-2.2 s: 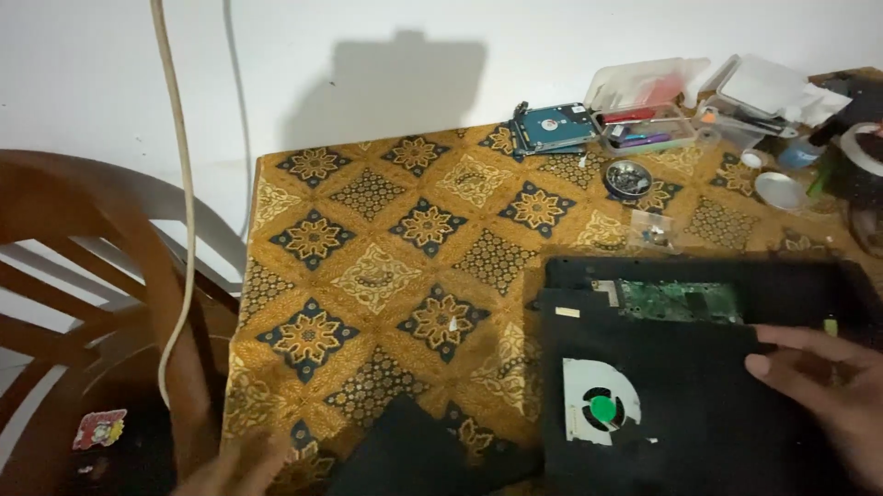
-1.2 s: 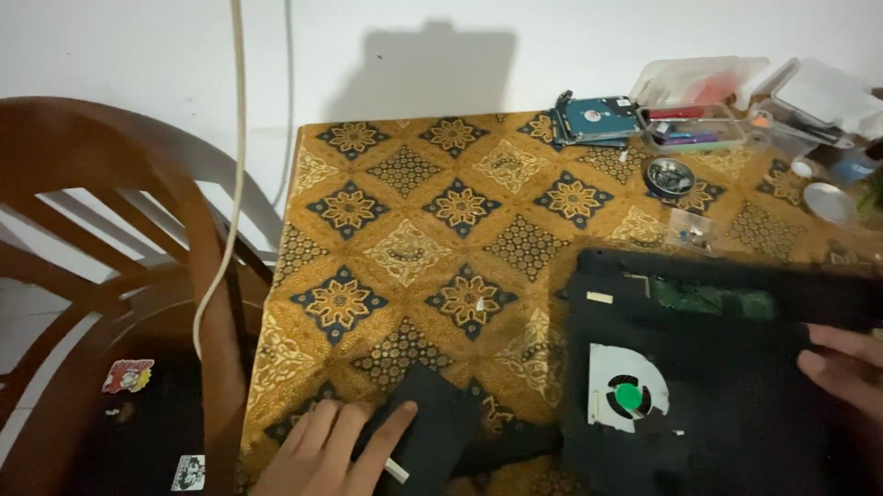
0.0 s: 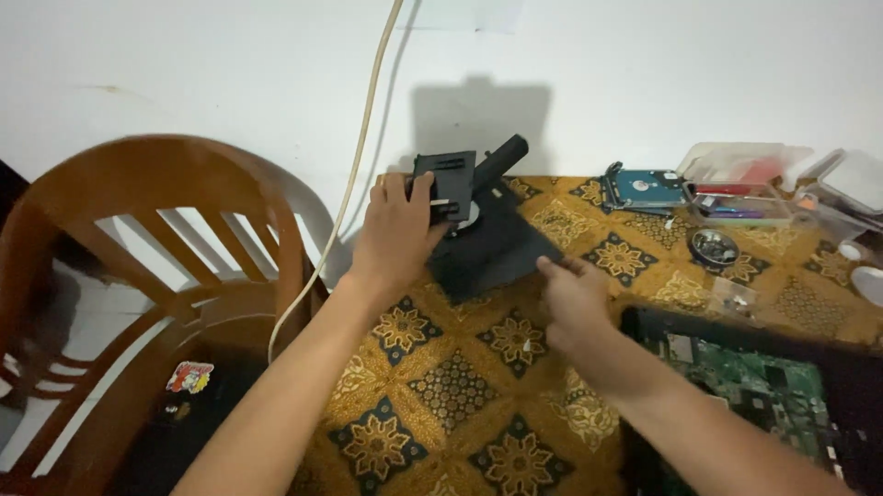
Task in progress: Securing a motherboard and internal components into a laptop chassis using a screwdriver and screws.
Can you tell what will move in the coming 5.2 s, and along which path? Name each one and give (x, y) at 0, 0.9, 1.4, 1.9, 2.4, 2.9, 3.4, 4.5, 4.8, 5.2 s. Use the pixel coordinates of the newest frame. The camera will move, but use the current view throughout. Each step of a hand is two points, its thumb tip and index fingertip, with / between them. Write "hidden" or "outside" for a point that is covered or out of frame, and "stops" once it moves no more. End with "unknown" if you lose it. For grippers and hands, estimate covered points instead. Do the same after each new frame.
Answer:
large black laptop cover panel: (490, 251) (451, 245) (460, 253) stops
black laptop battery with small cover: (446, 189) (458, 191) (471, 189) (484, 189) stops
black laptop chassis with motherboard: (786, 413) (786, 413) (786, 413) (786, 413) outside (859, 470) (743, 464) (713, 461) stops
left hand: (441, 224)/(425, 174) (434, 214)/(445, 169) (461, 217)/(461, 163) (600, 302)/(562, 284) (698, 457)/(657, 390) (608, 432)/(584, 380) (562, 441)/(529, 397) (614, 413)/(601, 361) (601, 402)/(588, 352) (587, 398)/(592, 354)
right hand: (546, 261)/(553, 259) (490, 269)/(513, 258) (844, 410)/(816, 364) outside outside outside outside outside outside outside

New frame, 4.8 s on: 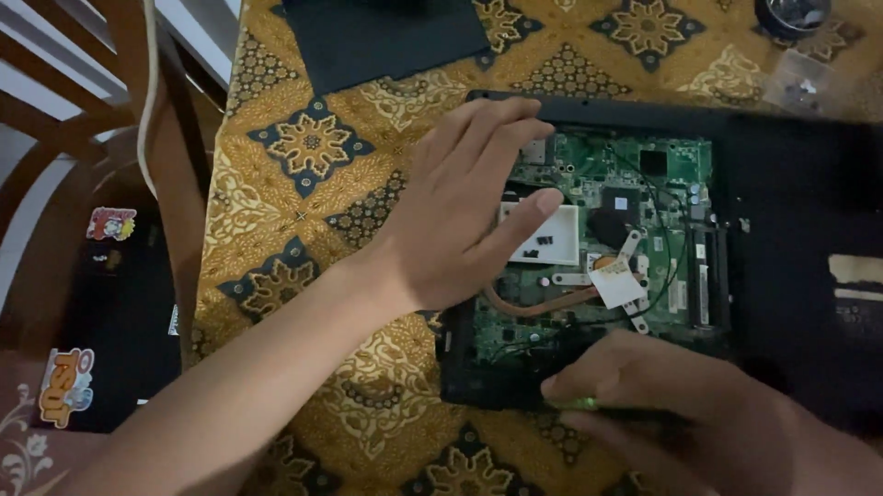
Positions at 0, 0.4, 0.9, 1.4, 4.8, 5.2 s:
green precision screwdriver: (614, 406) (586, 415) (558, 424) (566, 420) hidden hidden
left hand: (550, 194)/(547, 127) (534, 191)/(552, 128) (495, 190)/(541, 163) (485, 189)/(529, 164) (504, 177)/(539, 135) (502, 186)/(531, 141)
right hand: (604, 446)/(581, 403) (591, 452)/(554, 432) (531, 427)/(555, 423) (579, 450)/(573, 450) unknown

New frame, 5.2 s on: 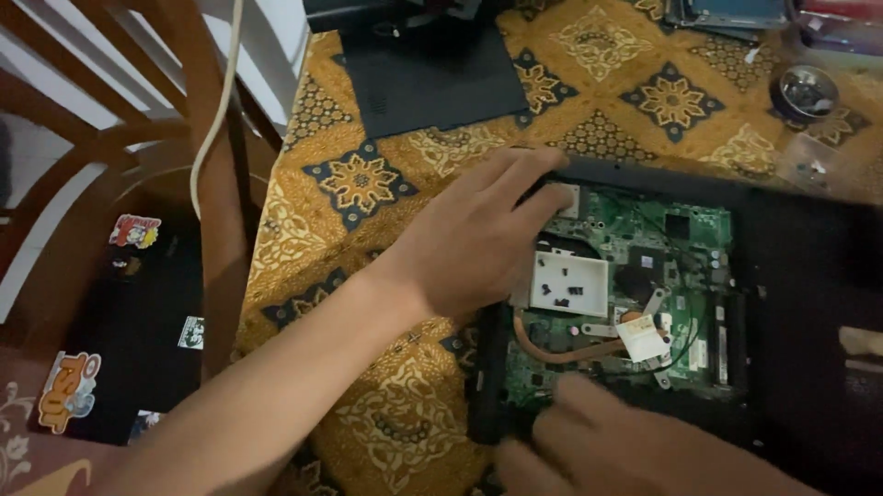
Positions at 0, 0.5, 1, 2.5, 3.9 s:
right hand: (540, 476)/(538, 462) (578, 464)/(554, 424) (568, 485)/(548, 463) outside outside

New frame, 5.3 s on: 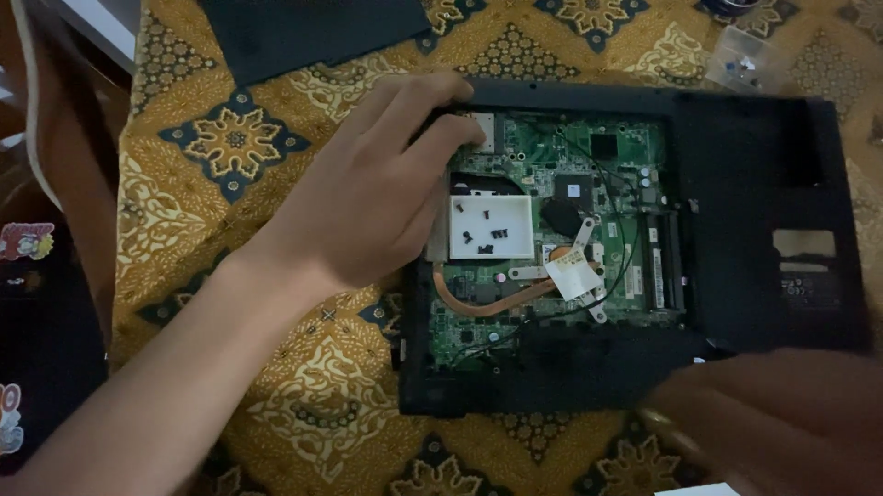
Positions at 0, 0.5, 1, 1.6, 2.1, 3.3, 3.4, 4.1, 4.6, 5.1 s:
black laptop chassis with motherboard: (637, 245) (637, 245) (637, 245) (637, 245) (637, 245) (634, 251) (594, 265) (616, 255) stops
green precision screwdriver: (662, 420) (816, 416) outside (860, 411) (833, 424) (724, 460) (720, 462) (831, 420) (825, 430) (823, 434)
left hand: (443, 163)/(476, 140) (448, 175)/(479, 138) (437, 177)/(464, 151) (448, 179)/(473, 148) (450, 177)/(472, 147) (433, 172)/(424, 167) (434, 172)/(421, 169) (445, 192)/(461, 186) (452, 191)/(463, 182) (448, 180)/(464, 172)
right hand: (700, 460)/(655, 414) (838, 449)/(846, 434) outside (816, 428)/outside (777, 450)/outside unknown

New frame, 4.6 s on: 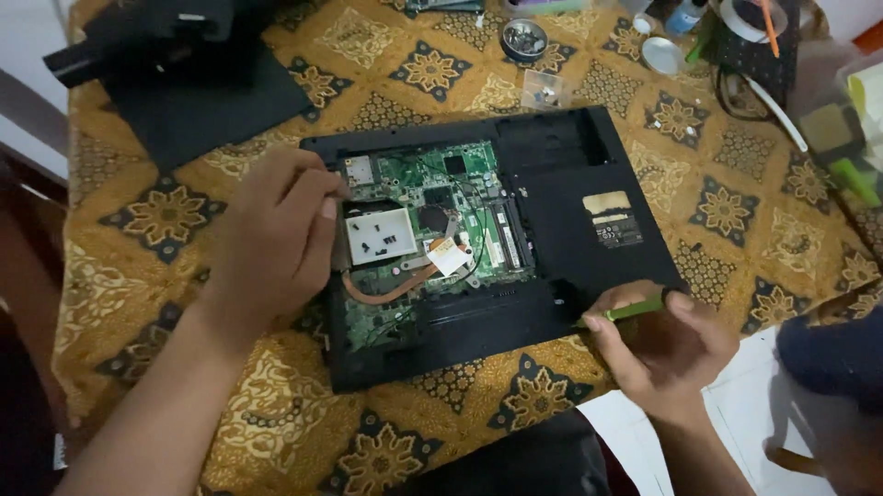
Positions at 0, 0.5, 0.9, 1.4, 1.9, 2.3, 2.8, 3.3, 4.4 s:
green precision screwdriver: (629, 311) (630, 315) (613, 322) (615, 313) (620, 308) (620, 310) (621, 296) (624, 292) (630, 236)
left hand: (332, 198)/(341, 191) (332, 193)/(343, 186) (332, 196)/(345, 190) (336, 192)/(350, 188) (338, 191)/(350, 187) (344, 191)/(351, 187) (344, 192)/(351, 186) (343, 193)/(350, 184) (514, 319)/(499, 271)
right hand: (589, 325)/(674, 297) (602, 342)/(673, 297) (604, 355)/(659, 303) (593, 339)/(656, 292) (599, 335)/(662, 286) (590, 337)/(664, 288) (604, 330)/(672, 275) (606, 323)/(673, 268) (601, 264)/(710, 184)

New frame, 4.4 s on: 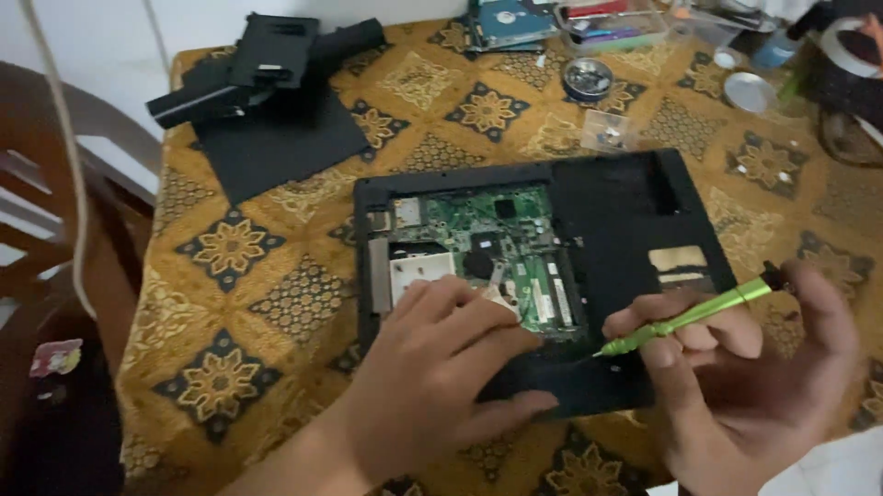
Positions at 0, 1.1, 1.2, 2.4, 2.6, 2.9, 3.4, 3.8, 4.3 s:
green precision screwdriver: (690, 317) (715, 351) (705, 350) (726, 424) (721, 416) (712, 402) (606, 386) (597, 393) (596, 403)
left hand: (549, 399)/(535, 343) (434, 285)/(436, 276) (437, 278)/(437, 273) (365, 223)/(374, 219) (360, 224)/(369, 217) (367, 223)/(375, 219) (386, 245)/(385, 241) (453, 359)/(455, 350) (467, 384)/(470, 381)
right hand: (655, 344)/(792, 269) (694, 366)/(713, 341) (681, 372)/(710, 351) (729, 387)/(703, 410) unknown

